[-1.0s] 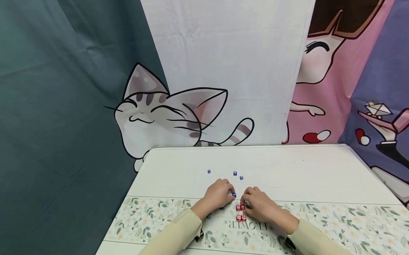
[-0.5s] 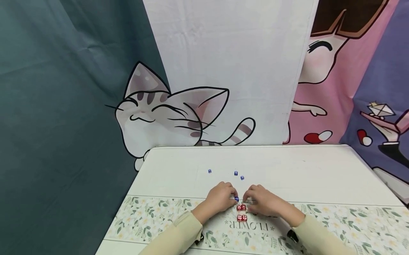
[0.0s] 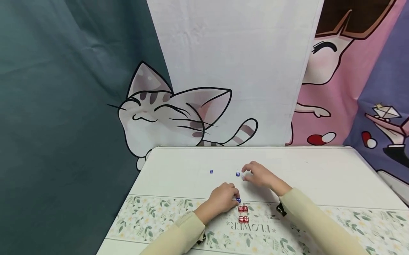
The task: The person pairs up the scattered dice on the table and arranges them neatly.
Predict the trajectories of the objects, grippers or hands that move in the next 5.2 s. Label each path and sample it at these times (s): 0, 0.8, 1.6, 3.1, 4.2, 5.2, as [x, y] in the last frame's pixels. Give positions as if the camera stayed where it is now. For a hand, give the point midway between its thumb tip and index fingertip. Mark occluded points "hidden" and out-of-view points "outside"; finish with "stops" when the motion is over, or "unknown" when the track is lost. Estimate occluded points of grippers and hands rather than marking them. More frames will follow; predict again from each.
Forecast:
larger blue die: [238, 174] [241, 173] [254, 180] [244, 200] stops
small blue die: [244, 178] [244, 178] [244, 178] [244, 178] [248, 182] [244, 193]
left hand: [238, 204] [238, 204] [239, 203] [241, 203] [241, 203] [231, 186]
right hand: [243, 177] [243, 175] [255, 183] [247, 201] [249, 185] [245, 194]

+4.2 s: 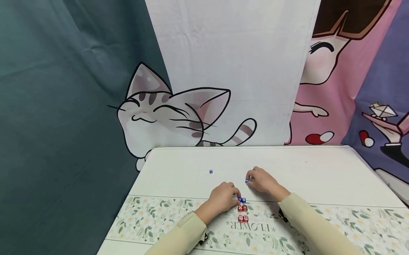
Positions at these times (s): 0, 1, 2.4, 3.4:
small blue die: [247, 181] [243, 192] stops
small blue die: [211, 171] [211, 171] [223, 182] [238, 191]
left hand: [240, 202] [230, 185] [221, 184] [236, 194]
right hand: [248, 184] [244, 194] stops

